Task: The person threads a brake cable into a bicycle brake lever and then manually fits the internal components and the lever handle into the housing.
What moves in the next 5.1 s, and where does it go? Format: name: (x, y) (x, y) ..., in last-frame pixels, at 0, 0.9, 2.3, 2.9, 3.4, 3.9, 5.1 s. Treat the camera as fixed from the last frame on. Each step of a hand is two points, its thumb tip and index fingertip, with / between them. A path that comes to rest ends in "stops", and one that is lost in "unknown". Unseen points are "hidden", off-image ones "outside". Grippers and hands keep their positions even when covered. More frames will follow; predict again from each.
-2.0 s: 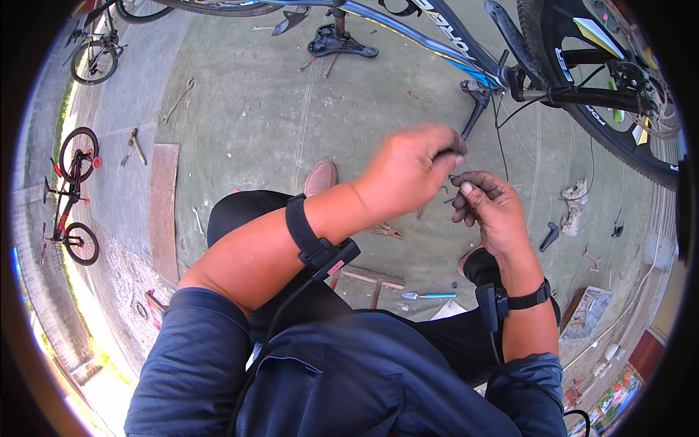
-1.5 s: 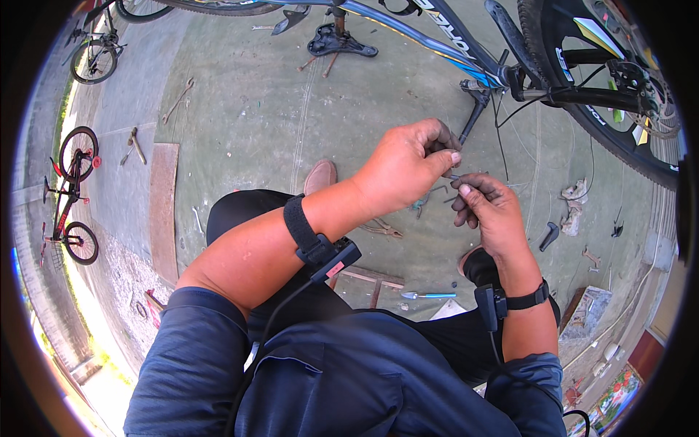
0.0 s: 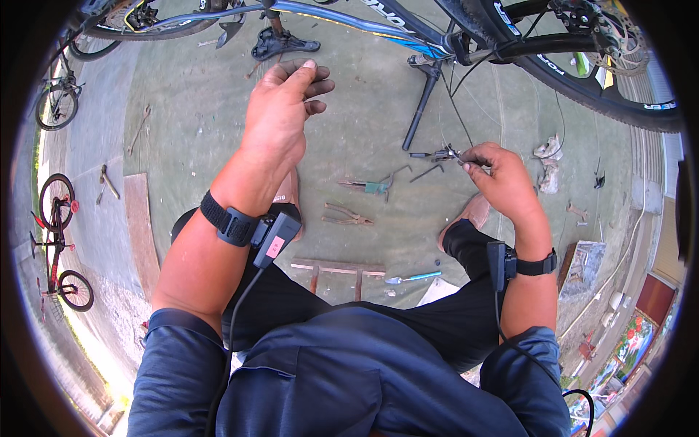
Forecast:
thin steel brake cable: (450, 150) (439, 160) (416, 164) (421, 166) (422, 166) (421, 168) (419, 161)
left hand: (312, 62)/(314, 65) (320, 68)/(322, 70) (331, 69)/(337, 73) (332, 72)/(338, 74) (333, 71)/(341, 74) (333, 71)/(340, 75) (388, 161)/(392, 152)
right hand: (470, 168)/(466, 159) (456, 184)/(451, 177) (453, 194)/(447, 189) (452, 194)/(446, 189) (453, 194)/(448, 189) (452, 195)/(447, 190) (444, 176)/(445, 169)

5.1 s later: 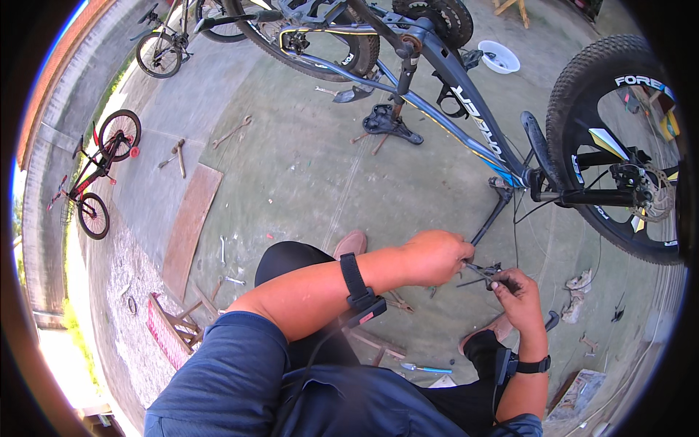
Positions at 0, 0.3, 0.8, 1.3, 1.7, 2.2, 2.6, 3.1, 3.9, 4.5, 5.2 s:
black brake and shifter lever assembly: (487, 270) (487, 270) (487, 270) (487, 270) (487, 270) (487, 270) (487, 270) (487, 270) (487, 271) (504, 248) (526, 245)
thin steel brake cable: (481, 273) (481, 271) (481, 268) (492, 260) (499, 233) (506, 232) (510, 256) (532, 278) hidden hidden hidden
left hand: (460, 266)/(464, 260) (462, 261)/(463, 257) (462, 254)/(463, 248) (457, 234)/(458, 225) (455, 221)/(454, 213) (450, 229)/(450, 223) (442, 259)/(442, 252) (425, 212)/(425, 197) (374, 166)/(369, 158) (429, 203)/(428, 192) (507, 221)/(504, 209)
right hand: (494, 289)/(496, 284) (492, 288)/(494, 282) (498, 283)/(497, 279) (507, 275)/(506, 272) (527, 265)/(525, 261) (545, 259)/(544, 253) (528, 266)/(528, 258) (543, 287)/(543, 282) (494, 277)/(499, 266) (514, 257)/(508, 257) (520, 262)/(517, 245)

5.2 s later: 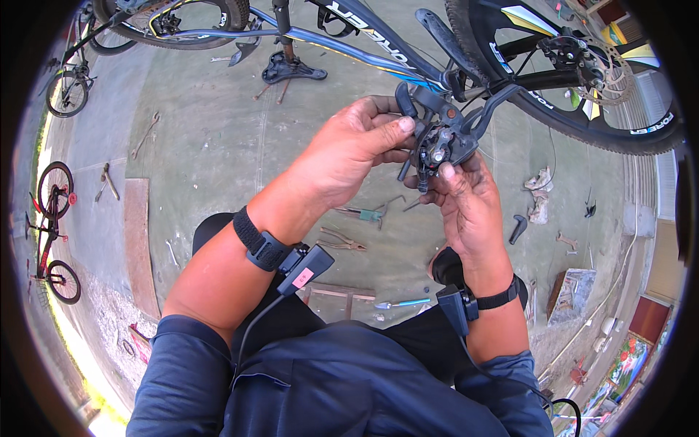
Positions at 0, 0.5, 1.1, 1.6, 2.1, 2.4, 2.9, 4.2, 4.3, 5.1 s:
black brake and shifter lever assembly: (443, 140) (445, 150) (444, 154) (440, 155) (441, 156) (441, 155) (436, 155) stops
left hand: (409, 118)/(410, 109) (423, 134)/(418, 124) (410, 132)/(401, 112) (412, 154)/(415, 146) (394, 115)/(388, 113) (415, 143)/(413, 132) (406, 122)/(402, 119) (408, 118)/(415, 108) stops
right hand: (445, 163)/(440, 146) (464, 161)/(453, 144) (463, 154)/(459, 143) (449, 156)/(461, 148) (460, 154)/(465, 148) (463, 154)/(467, 147) (458, 156)/(464, 148) (466, 150)/(444, 139) (466, 150)/(444, 139) (460, 156)/(452, 132)

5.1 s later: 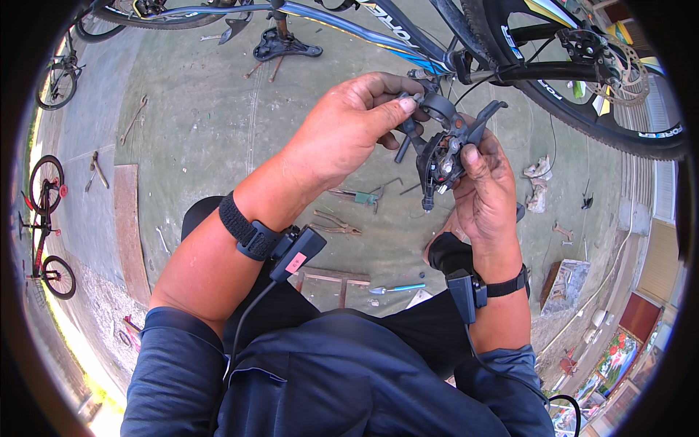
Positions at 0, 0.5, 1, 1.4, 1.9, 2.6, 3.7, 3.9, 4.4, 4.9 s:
black brake and shifter lever assembly: (446, 149) (443, 148) (444, 148) (440, 145) (438, 146) (439, 143) (435, 142) (434, 141) (428, 147) (431, 146)
left hand: (416, 103)/(421, 93) (411, 101)/(417, 92) (410, 99)/(417, 95) (409, 98)/(416, 92) (409, 96)/(413, 92) (404, 96)/(411, 105) (403, 96)/(408, 104) (403, 92)/(408, 101) (422, 109)/(410, 120) (422, 103)/(412, 131)
right hand: (472, 146)/(461, 118) (465, 148)/(462, 116) (466, 151)/(462, 116) (463, 153)/(458, 117) (460, 151)/(459, 115) (464, 147)/(458, 118) (460, 149)/(458, 120) (460, 146)/(458, 118) (448, 147)/(452, 116) (456, 142)/(451, 121)

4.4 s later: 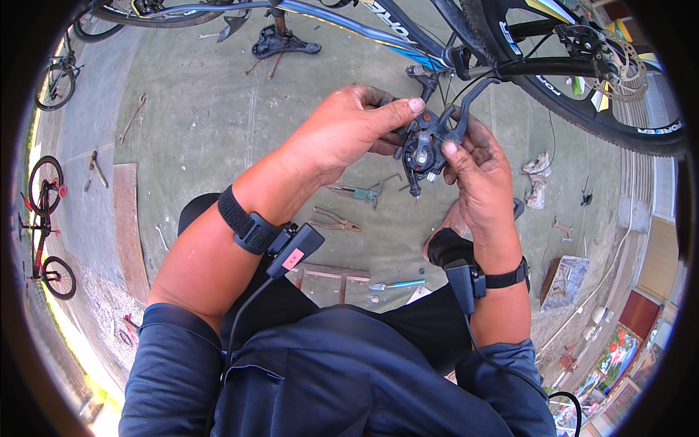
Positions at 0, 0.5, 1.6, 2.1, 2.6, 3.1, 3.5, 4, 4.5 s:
left hand: (420, 103)/(409, 115) (421, 97)/(410, 126) (418, 95)/(396, 114) (416, 95)/(390, 113) (417, 101)/(386, 110) (417, 96)/(388, 109) (416, 100)/(384, 109) stops
right hand: (446, 141)/(450, 111) (455, 136)/(450, 116) (433, 161)/(448, 109) (423, 161)/(444, 108) (418, 162)/(442, 110) (428, 162)/(444, 108) stops

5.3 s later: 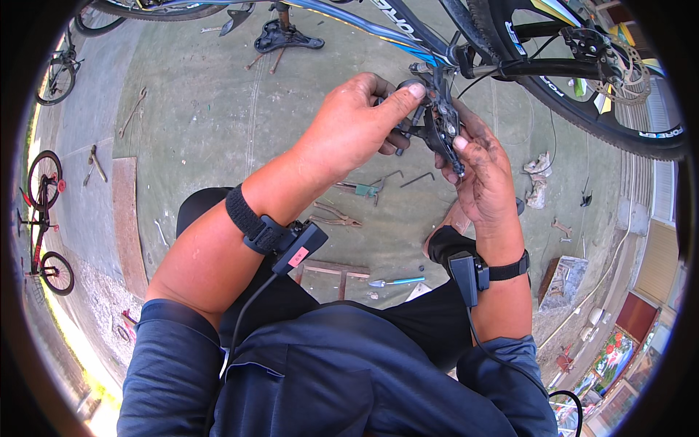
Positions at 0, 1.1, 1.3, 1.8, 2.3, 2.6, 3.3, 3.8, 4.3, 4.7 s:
black brake and shifter lever assembly: (439, 118) (444, 146) (445, 145) (446, 139) stops
left hand: (420, 88)/(397, 104) (411, 178)/(423, 100) (409, 175)/(419, 100) (414, 168)/(413, 107) (412, 164)/(412, 104) (410, 164)/(411, 104) (412, 162)/(412, 104) (407, 161)/(421, 83) (402, 156)/(421, 81) (403, 147)/(424, 106)
right hand: (457, 141)/(450, 105) (466, 136)/(442, 118) (466, 135)/(443, 116) (471, 130)/(451, 105) (475, 143)/(456, 106) (469, 163)/(458, 103) (468, 158)/(458, 110) (466, 158)/(458, 112) (472, 160)/(456, 108) (469, 160)/(455, 105)

